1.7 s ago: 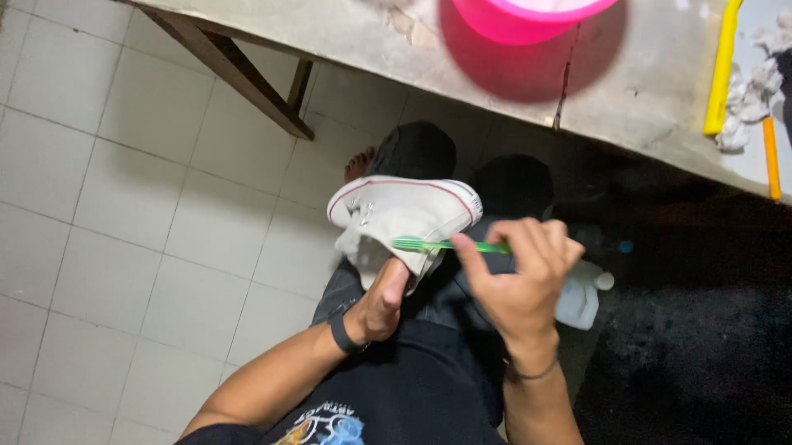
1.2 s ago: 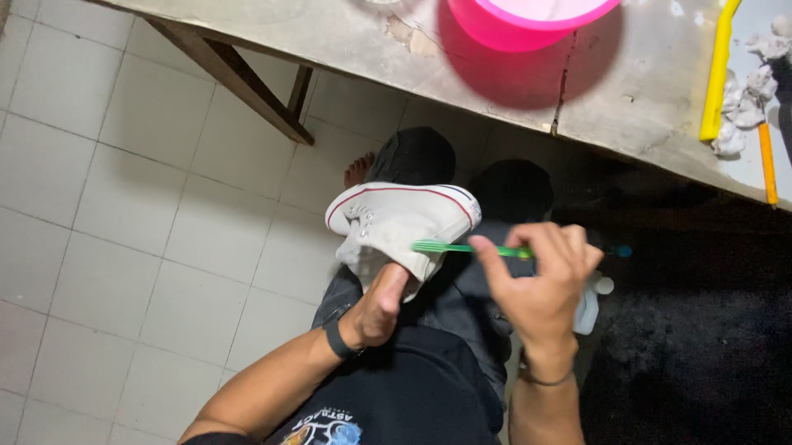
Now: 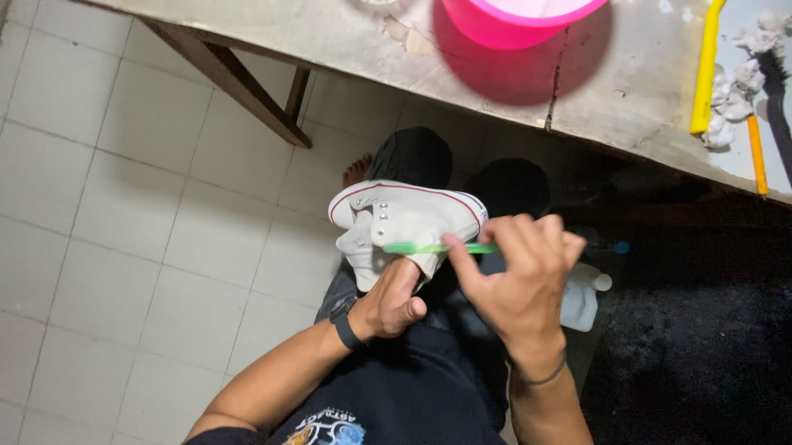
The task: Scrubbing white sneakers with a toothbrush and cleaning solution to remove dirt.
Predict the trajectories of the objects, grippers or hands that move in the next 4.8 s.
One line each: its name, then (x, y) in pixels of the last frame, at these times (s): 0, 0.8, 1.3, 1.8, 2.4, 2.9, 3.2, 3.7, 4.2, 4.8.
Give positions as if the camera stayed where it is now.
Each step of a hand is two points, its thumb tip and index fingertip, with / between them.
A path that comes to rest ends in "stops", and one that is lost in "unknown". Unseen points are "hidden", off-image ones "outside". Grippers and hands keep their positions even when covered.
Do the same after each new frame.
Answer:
green toothbrush: (445, 248) (456, 245) (456, 236) (458, 230) (460, 223) (463, 225) (473, 235) (459, 232) (478, 228) (452, 234)
left hand: (439, 305)/(458, 228) (441, 312)/(458, 233) (448, 322)/(468, 237) (440, 321)/(462, 235) (458, 334)/(454, 231) (456, 317)/(452, 216) (434, 303)/(444, 207) (418, 280)/(453, 216) (406, 284)/(443, 206) (358, 279)/(440, 195)
right hand: (462, 235)/(494, 246) (467, 227)/(504, 237) (462, 221)/(500, 233) (457, 217)/(495, 228) (459, 214)/(496, 222) (468, 211)/(503, 222) (487, 220)/(519, 237) (477, 218)/(506, 235) (481, 219)/(512, 236) (474, 217)/(502, 235)

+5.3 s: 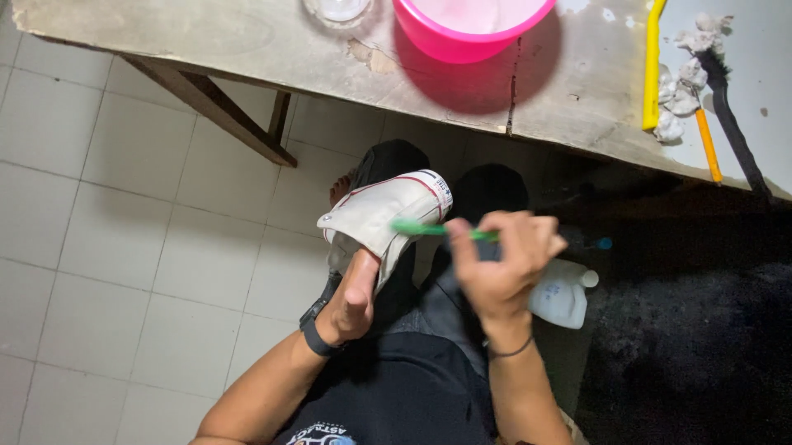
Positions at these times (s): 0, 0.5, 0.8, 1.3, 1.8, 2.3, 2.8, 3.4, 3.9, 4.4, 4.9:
white high-top sneaker: (386, 213) (386, 216) (376, 213) (376, 232) (347, 241) (330, 243) (376, 234) (375, 238) (357, 242) (359, 243) (369, 255)
green toothbrush: (448, 231) (455, 225) (445, 230) (429, 236) (427, 231) (388, 244) (456, 238) (447, 249) (561, 111) outside outside
left hand: (328, 293)/(413, 200) (323, 296)/(411, 195) (296, 293)/(393, 188) (277, 249)/(383, 194) (294, 193)/(372, 205) (362, 288)/(331, 269) (355, 267)/(351, 210) (383, 226)/(394, 222) (350, 232)/(367, 224) (347, 221)/(376, 213) (355, 228)/(385, 224)
right hand: (465, 214)/(494, 233) (467, 209)/(495, 230) (462, 215)/(490, 234) (448, 213)/(475, 232) (418, 229)/(439, 202) (376, 262)/(374, 218) (405, 259)/(412, 206) (407, 259)/(424, 202) (583, 105)/(632, 111) outside outside

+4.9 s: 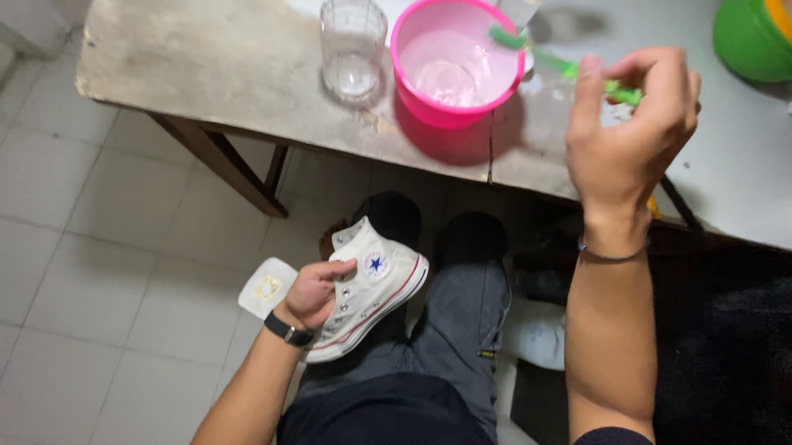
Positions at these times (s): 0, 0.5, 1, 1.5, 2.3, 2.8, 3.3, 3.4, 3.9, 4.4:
white high-top sneaker: (365, 290) (367, 285) (375, 283) (378, 284) (379, 289) (376, 296) (374, 300) (372, 301) (369, 305) (371, 308)
green toothbrush: (567, 68) (451, 260) (400, 296) (423, 286) (434, 286) (443, 281) (455, 271) (439, 289) (449, 290) (443, 293)
left hand: (353, 265)/(381, 261) (357, 253)/(385, 254) (371, 252)/(395, 256) (373, 252)/(396, 257) (372, 257)/(395, 262) (366, 268)/(388, 272) (363, 276)/(387, 279) (362, 277)/(385, 279) (352, 282)/(375, 282) (354, 283)/(373, 285)
right hand: (574, 71)/(596, 86) (454, 253)/(478, 259) (407, 282)/(432, 282) (431, 273)/(451, 273) (444, 272)/(464, 276) (450, 268)/(471, 271) (456, 266)/(476, 268) (446, 275)/(467, 276) stops

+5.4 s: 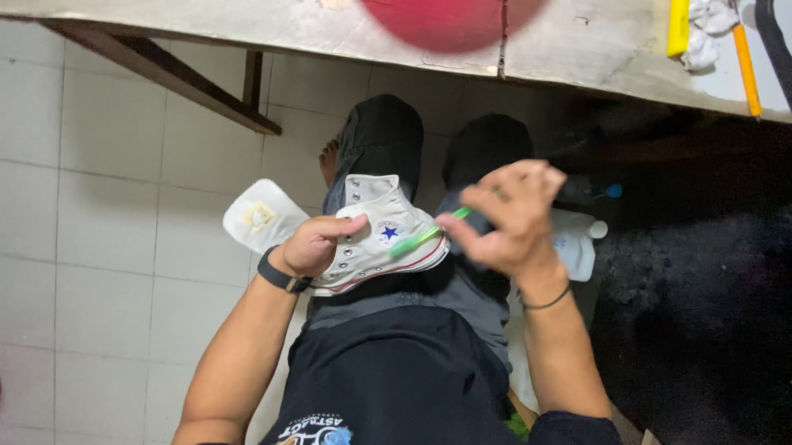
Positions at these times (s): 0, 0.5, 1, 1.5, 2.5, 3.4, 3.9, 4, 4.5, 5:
white high-top sneaker: (375, 246) (370, 242) (375, 236) (372, 232) (369, 239) (370, 235) (373, 233) (370, 232) (371, 223) (377, 224)
green toothbrush: (437, 230) (441, 215) (423, 209) (431, 200) (443, 194) (416, 214) (428, 210) (436, 203) (403, 237) (433, 223)
left hand: (355, 216)/(375, 219) (346, 213)/(374, 212) (353, 222)/(388, 199) (351, 226)/(381, 199) (347, 229)/(376, 202) (342, 215)/(379, 197) (343, 207)/(381, 193) (343, 204)/(382, 191) (348, 191)/(386, 182) (357, 187)/(393, 181)
right hand: (444, 213)/(473, 206) (442, 203)/(473, 200) (434, 197)/(457, 206) (440, 195)/(465, 207) (444, 186)/(468, 200) (432, 196)/(454, 207) (440, 194)/(464, 202) (436, 196)/(462, 202) (416, 217)/(440, 214) (439, 211)/(466, 210)

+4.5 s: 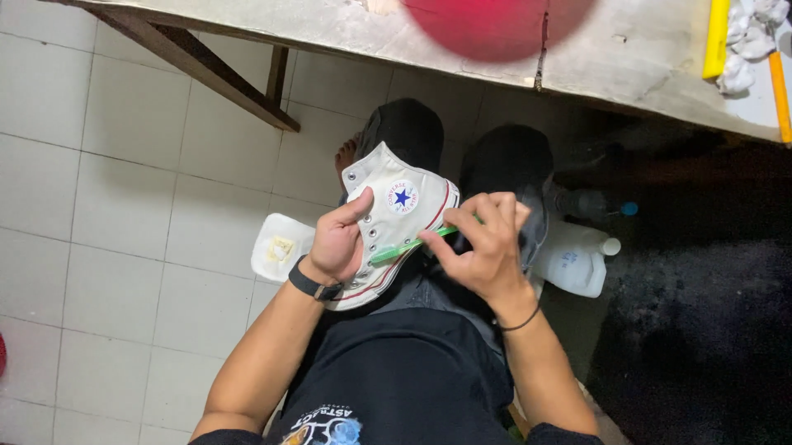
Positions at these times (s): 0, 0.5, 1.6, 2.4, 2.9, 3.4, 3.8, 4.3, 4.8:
white high-top sneaker: (390, 225) (395, 226) (446, 225) (443, 233) (443, 229) (447, 229) (449, 229) (455, 227) (457, 225)
green toothbrush: (421, 241) (450, 229) (509, 238) (529, 226) (525, 227) (527, 235) (520, 240) (499, 247) (521, 240)
left hand: (369, 191)/(407, 185) (379, 188)/(414, 185) (458, 170)/(473, 188) (447, 178)/(458, 196) (448, 177)/(460, 195) (453, 176)/(465, 193) (460, 177)/(472, 195) (472, 176)/(486, 197) (473, 172)/(486, 194)
right hand: (435, 222)/(459, 221) (458, 218)/(485, 219) (527, 221)/(549, 232) (543, 206)/(553, 215) (537, 212)/(557, 221) (537, 224)/(562, 231) (520, 233)/(544, 238) (510, 235)/(533, 241) (527, 229)/(551, 237)

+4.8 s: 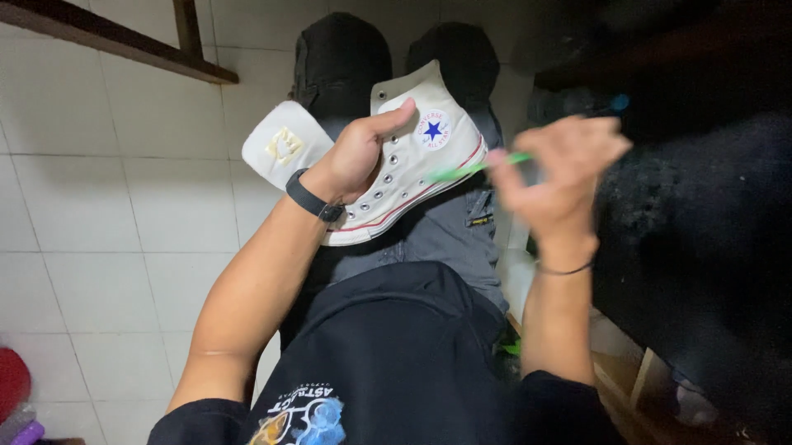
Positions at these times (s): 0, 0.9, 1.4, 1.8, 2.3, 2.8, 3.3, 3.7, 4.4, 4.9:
green toothbrush: (483, 167) (499, 162) (510, 158) (498, 158) (524, 129) (512, 112) (491, 108) (494, 107) (492, 107) (499, 103)
left hand: (414, 94)/(438, 118) (414, 97)/(439, 121) (400, 99)/(422, 121) (406, 97)/(428, 121) (402, 101)/(423, 123) (394, 105)/(417, 126) (402, 101)/(429, 126) (389, 104)/(414, 125) (400, 100)/(429, 123) (386, 107)/(412, 127)
right hand: (488, 153)/(517, 156) (500, 156)/(526, 159) (501, 151)/(529, 159) (503, 148)/(531, 156) (521, 123)/(533, 134) (508, 106)/(523, 113) (489, 101)/(517, 107) (488, 100)/(511, 110) (489, 102)/(511, 113) (494, 98)/(518, 111)

